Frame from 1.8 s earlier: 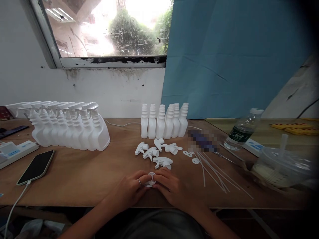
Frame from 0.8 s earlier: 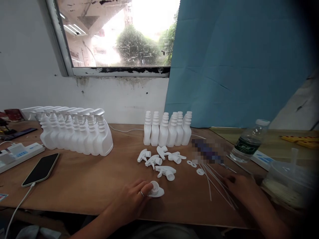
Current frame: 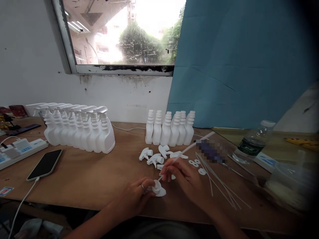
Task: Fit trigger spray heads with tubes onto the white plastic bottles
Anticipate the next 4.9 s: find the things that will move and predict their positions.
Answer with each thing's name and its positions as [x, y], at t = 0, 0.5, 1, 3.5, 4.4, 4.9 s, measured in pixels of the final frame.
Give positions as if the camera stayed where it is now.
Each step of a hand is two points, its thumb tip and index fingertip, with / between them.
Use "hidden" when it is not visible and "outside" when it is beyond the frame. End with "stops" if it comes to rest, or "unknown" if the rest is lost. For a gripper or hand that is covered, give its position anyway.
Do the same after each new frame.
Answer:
white trigger spray head: [158, 189] [157, 189] [157, 189] hidden [170, 132] [168, 135]
white plastic bottle: [150, 130] [150, 130] [150, 130] [160, 157] [162, 173] [162, 175]
thin plastic dip tube: [187, 149] [172, 152] [159, 164] hidden hidden hidden
left hand: [152, 193]/[156, 187] [152, 194]/[157, 180] [152, 193]/[157, 180] [150, 164]/[158, 151] [164, 140]/[160, 120] [162, 135]/[166, 130]
right hand: [170, 165]/[166, 170] [164, 167]/[160, 173] [158, 176]/[160, 182] unknown

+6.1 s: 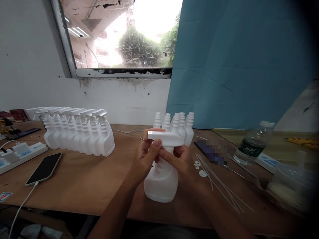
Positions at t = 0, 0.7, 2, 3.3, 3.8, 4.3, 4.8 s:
white trigger spray head: [165, 139] [165, 140] [155, 140] [109, 114] stops
white plastic bottle: [161, 178] [161, 178] [156, 179] [115, 141] stops
white trigger spray head: hidden hidden hidden [147, 155] [145, 155] [140, 158] [161, 190]
white ring gasket: [203, 173] [203, 173] [203, 173] [203, 173] [203, 173] [191, 169] [162, 184]
left hand: [159, 140]/[163, 135] [158, 140]/[161, 135] [146, 186]/[145, 170] [140, 158]/[143, 151] [145, 165]/[147, 158] [139, 161]/[139, 163] [152, 192]/[155, 193]
right hand: [162, 151]/[159, 147] [164, 151]/[160, 140] [151, 159]/[146, 150] [209, 174]/[200, 170] [204, 171]/[203, 174] [195, 172]/[194, 172] [171, 187]/[166, 185]

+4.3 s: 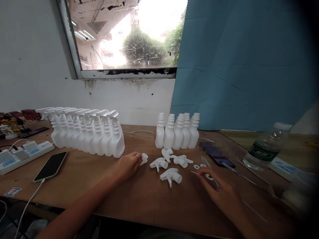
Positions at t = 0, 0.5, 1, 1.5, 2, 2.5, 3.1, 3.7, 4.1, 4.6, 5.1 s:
white trigger spray head: [143, 159] [164, 193] [161, 195] [163, 195] [162, 195] [163, 194] [163, 194] [163, 196] [164, 195] stops
white ring gasket: [195, 173] [166, 187] [160, 190] [161, 190] [162, 188] [163, 187] [163, 187] hidden hidden hidden hidden
left hand: [142, 161]/[142, 164] [155, 194]/[158, 195] [154, 196]/[161, 190] [156, 204]/[163, 193] [157, 201]/[164, 193] [156, 200]/[163, 191] [157, 200]/[165, 195] [157, 200]/[167, 196] [156, 200]/[163, 196] [156, 200]/[161, 188] [156, 200]/[160, 184]
right hand: [200, 175]/[200, 176] [174, 190]/[169, 188] [174, 196]/[161, 191] [173, 197]/[162, 190] [173, 198]/[162, 193] [172, 199]/[162, 195] [172, 198]/[161, 194] [171, 197]/[158, 189] [174, 193]/[163, 183] [224, 183]/[228, 186] [222, 179]/[224, 185]

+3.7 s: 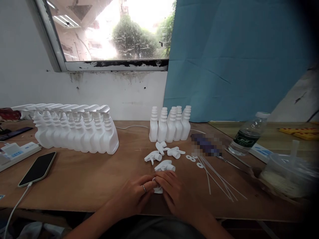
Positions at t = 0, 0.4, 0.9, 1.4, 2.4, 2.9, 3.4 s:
thin plastic dip tube: hidden hidden hidden hidden [179, 144] [176, 145] [174, 156]
left hand: [151, 191]/[161, 186] [151, 191]/[158, 187] [151, 191]/[155, 179] [151, 191]/[155, 176] [152, 192]/[157, 177] stops
right hand: [165, 187]/[153, 181] [167, 183]/[157, 175] [213, 169]/[216, 171] [210, 166]/[212, 171] [158, 168]/[162, 170] [155, 173]/[158, 178] [156, 176]/[158, 183]

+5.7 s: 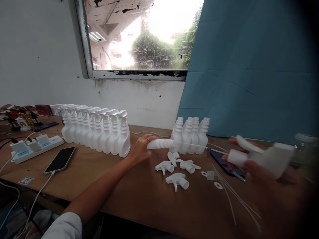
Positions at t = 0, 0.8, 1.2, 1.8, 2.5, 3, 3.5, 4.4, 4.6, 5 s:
white trigger spray head: [264, 158] [191, 143] [179, 141] [181, 143] [182, 143] [183, 144] [182, 144] [185, 145] [182, 146] [157, 135]
white plastic bottle: [156, 144] [175, 185] [173, 186] [176, 188] [176, 188] [177, 189] [177, 188] [177, 192] [174, 190] [155, 172]
left hand: [150, 150]/[159, 140] [173, 199]/[173, 171] [172, 201]/[172, 170] [179, 145]/[180, 134] [179, 143]/[177, 138] [180, 145]/[175, 139] [180, 144]/[175, 138] [156, 160]/[155, 147] [158, 184]/[157, 169] [144, 177]/[139, 170]
right hand: [234, 158]/[235, 144] [184, 152]/[181, 141] [174, 153]/[173, 149] [179, 152]/[172, 153] [175, 156]/[174, 149] [175, 156]/[176, 146] [179, 155]/[173, 151] [173, 161]/[166, 158] [171, 159]/[163, 156] [177, 159]/[172, 142]

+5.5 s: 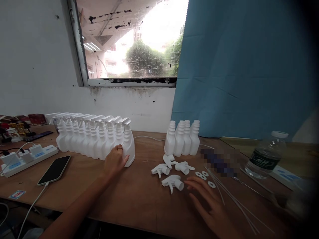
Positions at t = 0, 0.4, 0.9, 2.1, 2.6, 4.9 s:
white trigger spray head: [160, 170] [160, 170] [164, 170] [159, 197] [160, 197] [164, 199]
white ring gasket: [211, 184] [207, 184] [204, 185] [162, 192] [161, 192] hidden
left hand: [126, 154]/[123, 151] [131, 154]/[124, 152] [162, 178]/[169, 170] [159, 201]/[161, 194] [159, 202]/[163, 193] [156, 204]/[165, 196]
right hand: [193, 195]/[185, 183] [205, 188]/[201, 187] [205, 195]/[201, 189] [172, 199]/[163, 200] [171, 202]/[159, 196] [209, 188]/[221, 199]

